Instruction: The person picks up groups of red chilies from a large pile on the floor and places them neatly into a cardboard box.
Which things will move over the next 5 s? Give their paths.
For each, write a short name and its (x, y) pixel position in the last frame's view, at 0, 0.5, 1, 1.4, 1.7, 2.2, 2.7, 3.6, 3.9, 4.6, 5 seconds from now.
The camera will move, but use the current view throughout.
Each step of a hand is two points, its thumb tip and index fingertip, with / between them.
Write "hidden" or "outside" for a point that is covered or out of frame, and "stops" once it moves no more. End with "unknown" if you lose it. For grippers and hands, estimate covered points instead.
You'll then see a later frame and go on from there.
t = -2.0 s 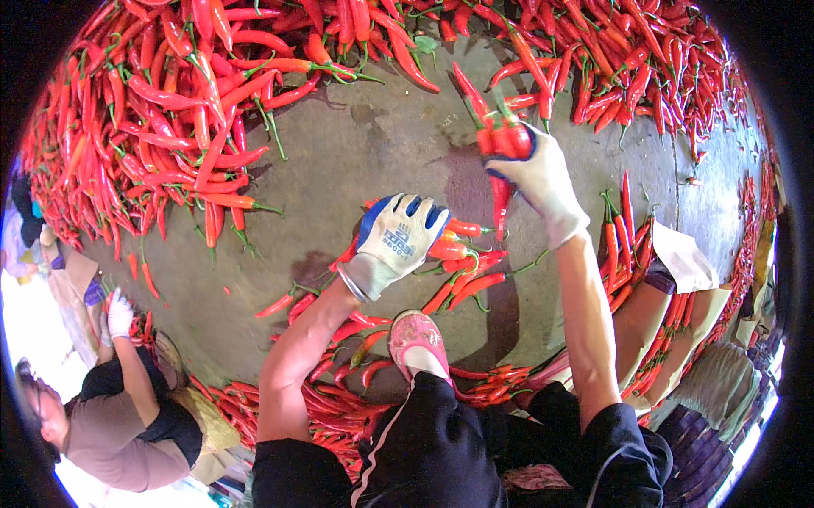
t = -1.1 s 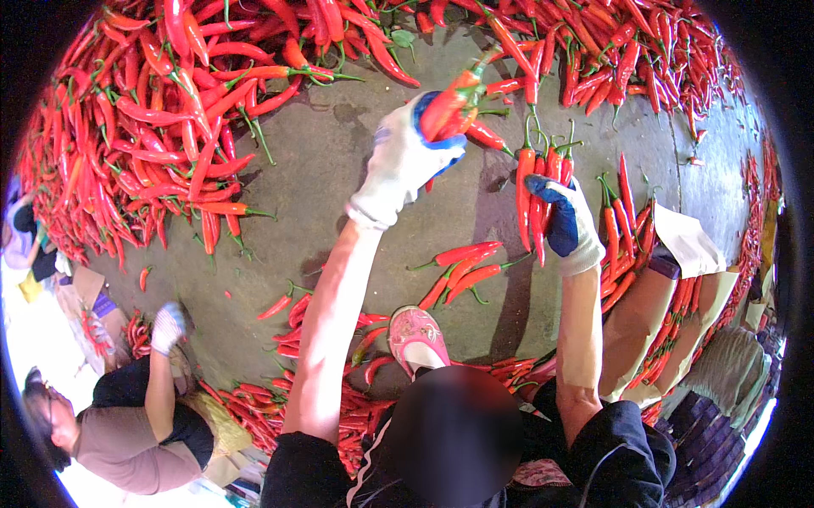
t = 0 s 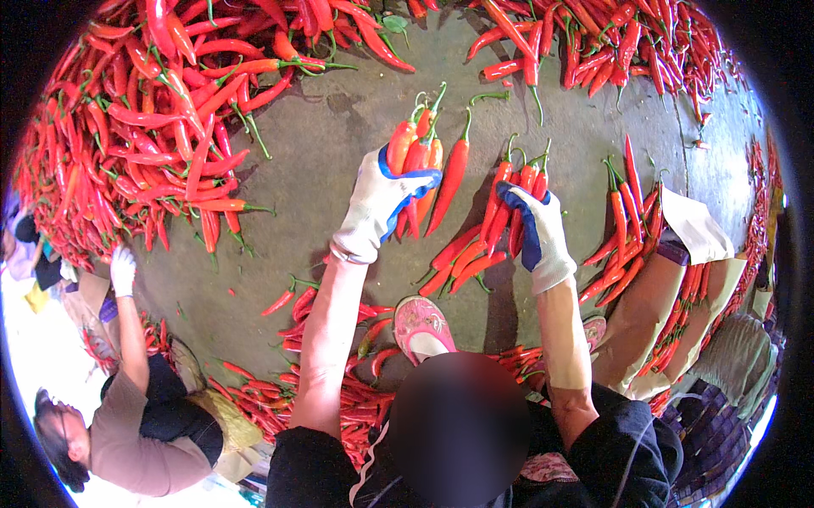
bunch of red chilies: (516, 197) (465, 195) (476, 186) (471, 180) (470, 162) (554, 216) (679, 286) (686, 350) (686, 349) (681, 336) (675, 335)
bunch of red-orange chilies: (420, 165) (430, 189) (446, 184) (440, 180) (439, 161) (504, 208) (643, 252) (672, 325) (675, 329) hidden hidden
left hand: (437, 174)/(428, 153) (453, 198)/(451, 179) (468, 194)/(474, 154) (456, 185)/(460, 148) (449, 173)/(448, 135) (520, 247)/(521, 217) (634, 301)/(630, 272) (662, 355)/(660, 338) (666, 356)/(667, 344) (665, 344)/(659, 345) (675, 325)/(679, 311)
right hand: (505, 187)/(506, 182) (476, 189)/(472, 181) (484, 209)/(495, 156) (473, 193)/(486, 151) (470, 182)/(481, 138) (547, 261)/(538, 240) (644, 305)/(631, 290) (661, 362)/(660, 340) (658, 365)/(659, 345) (683, 340)/(691, 333) (677, 352)/(681, 347)

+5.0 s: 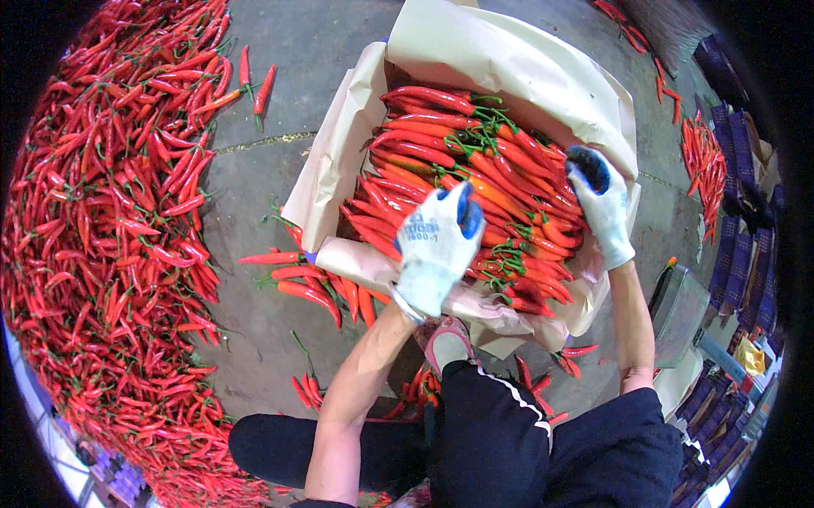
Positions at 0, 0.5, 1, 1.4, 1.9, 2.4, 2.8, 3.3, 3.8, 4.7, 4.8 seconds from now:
bunch of red chilies: (521, 184) (507, 184) (518, 174) (504, 180) (437, 204) hidden hidden hidden hidden hidden hidden
handful of red chilies: hidden hidden hidden hidden hidden hidden hidden (175, 390) (184, 359) (243, 338) (247, 339)
left hand: (474, 209)/(463, 188) (450, 192)/(442, 165) (430, 201)/(414, 178) (431, 194)/(416, 175) (340, 311)/(340, 289) (339, 385)/(331, 365) (330, 428)/(323, 422) (197, 393)/(187, 402) (179, 372)/(185, 378) (248, 386)/(237, 380) (239, 392)/(229, 389)
right hand: (569, 171)/(571, 154) (534, 193)/(539, 165) (471, 206)/(470, 181) (504, 213)/(515, 190) (408, 259)/(402, 231) (317, 346)/(308, 323) (280, 367)/(274, 352) (188, 374)/(178, 354) (184, 361)/(180, 339) (207, 367)/(193, 347) (186, 379)/(178, 363)

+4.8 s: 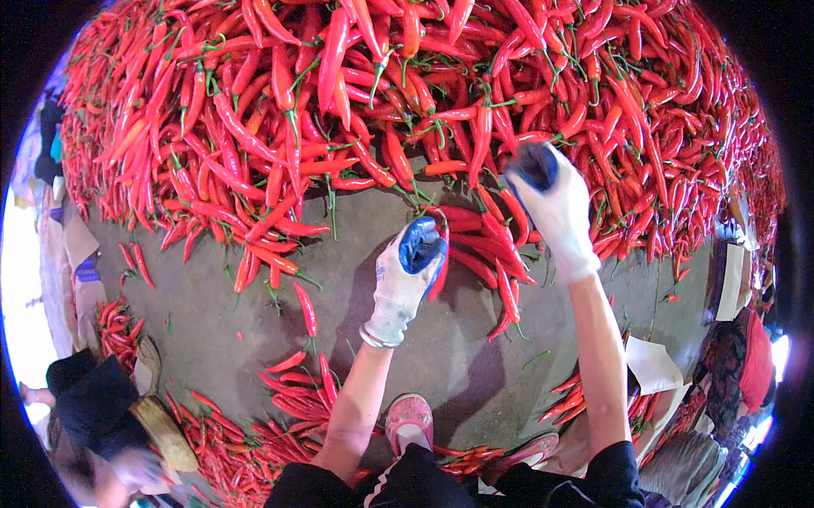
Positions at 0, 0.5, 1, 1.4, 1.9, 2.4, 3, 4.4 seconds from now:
single red chili: (481, 140) (493, 172) (583, 315) (597, 332) stops
bunch of red chilies: hidden (436, 265) (426, 253) (418, 288) (436, 303) (412, 308) (408, 332) (467, 367)
bunch of red chilies: hidden hidden hidden hidden (543, 276) (536, 295) (528, 281) (561, 341)
left hand: (441, 252)/(431, 223) (408, 275)/(400, 254) (441, 268)/(420, 230) (425, 292)/(420, 264) (428, 291)/(445, 278) (413, 297)/(419, 281) (416, 335)/(421, 310) (459, 367)/(484, 357)
right hand: (509, 173)/(527, 159) (486, 195)/(499, 187) (581, 331)/(589, 310) (533, 260)/(554, 235) (536, 309)/(551, 286) (542, 308)/(543, 281) (516, 294)/(524, 275) (542, 345)/(561, 329)

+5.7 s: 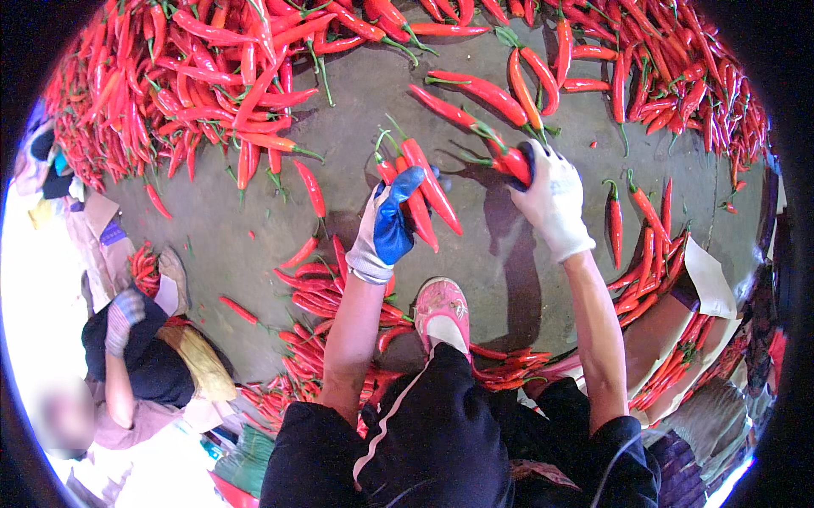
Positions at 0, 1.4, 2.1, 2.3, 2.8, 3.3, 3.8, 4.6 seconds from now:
bunch of red chilies: (417, 190) (362, 278) (398, 249) (400, 191) (493, 126) (416, 242) (446, 136) (506, 162)
bunch of red chilies: (513, 163) (583, 215) (540, 146) (497, 117) (589, 217) (616, 172) (526, 114) (610, 158)
left hand: (410, 173)/(422, 166) (367, 287)/(353, 263) (398, 262)/(398, 237) (417, 201)/(411, 179) (494, 145)/(492, 106) (413, 245)/(425, 223) (471, 142)/(464, 125) (496, 180)/(501, 141)
right hand: (514, 185)/(527, 149) (570, 222)/(575, 214) (518, 164)/(532, 138) (492, 145)/(516, 101) (589, 238)/(600, 193) (599, 176)/(605, 161) (526, 129)/(543, 111) (609, 155)/(598, 132)

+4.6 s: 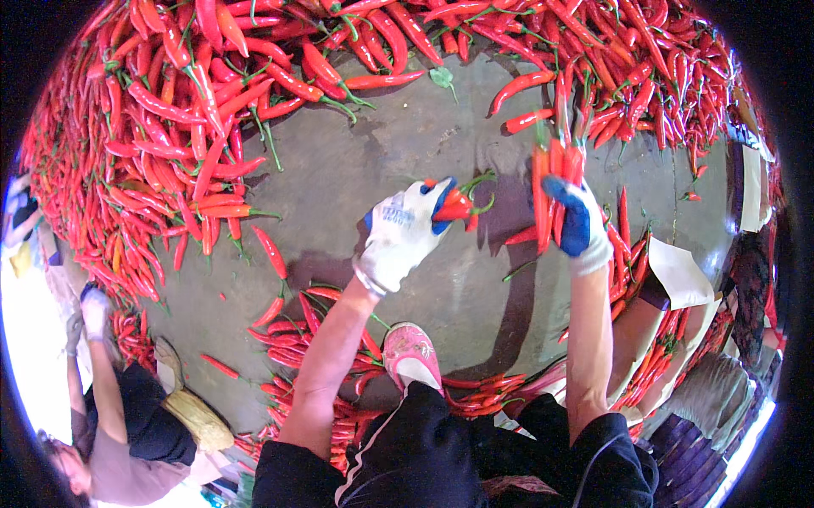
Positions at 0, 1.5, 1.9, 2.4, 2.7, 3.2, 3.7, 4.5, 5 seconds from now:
bunch of red chilies: (453, 204) (446, 141) (422, 145) (519, 213) (484, 239) (338, 240) (307, 169) (438, 203) (455, 199)
bunch of red chilies: (556, 184) (560, 242) (580, 243) (604, 246) (585, 214) (468, 239) (444, 157) (495, 141) (546, 214)
left hand: (444, 223)/(446, 184) (465, 155)/(445, 143) (431, 169)/(417, 152) (497, 206)/(506, 188) (467, 224)/(479, 211) (344, 248)/(343, 208) (324, 172)/(320, 144) (457, 209)/(458, 201) (428, 213)/(441, 174)
right hand: (555, 182)/(543, 159) (560, 245)/(545, 220) (579, 248)/(568, 226) (618, 243)/(607, 215) (581, 209)/(574, 194) (477, 258)/(468, 222) (426, 180)/(426, 162) (491, 163)/(498, 131) (542, 220)/(533, 195)

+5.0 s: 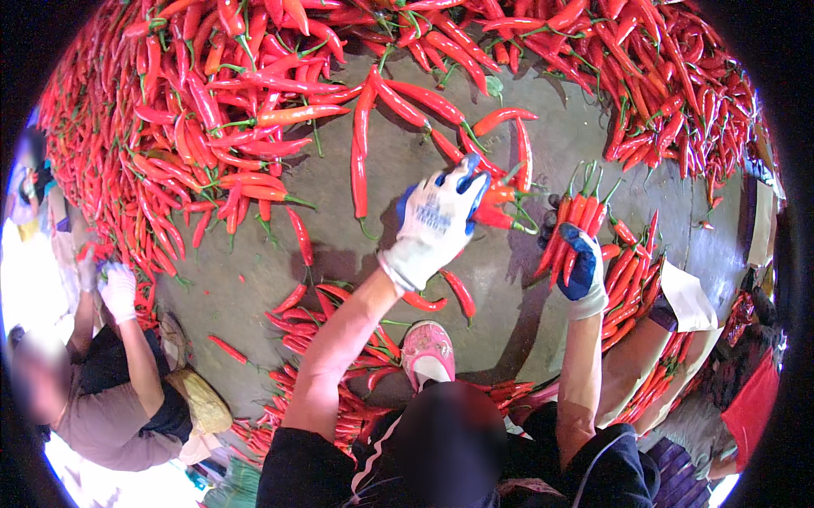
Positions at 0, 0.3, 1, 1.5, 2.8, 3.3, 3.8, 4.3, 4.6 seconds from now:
bunch of red chilies: (491, 206) (476, 225) (455, 308) (413, 279) (347, 271) (370, 220) (422, 202) stops
bunch of red chilies: (572, 229) (586, 223) (591, 186) (548, 187) (449, 192) (465, 215) (492, 227) (521, 217) (539, 213)
left hand: (464, 216)/(481, 180) (450, 231)/(469, 197) (429, 299)/(451, 281) (427, 302)/(418, 260) (353, 274)/(349, 249) (380, 225)/(373, 213) (406, 221)/(406, 183) (399, 226)/(398, 161) (400, 227)/(398, 181)
right hand: (568, 234)/(561, 209) (577, 219)/(576, 196) (581, 193)/(596, 161) (546, 208)/(562, 175) (472, 210)/(457, 164) (483, 229)/(475, 185) (486, 232)/(481, 217) (510, 218)/(510, 200) (531, 212)/(529, 194)

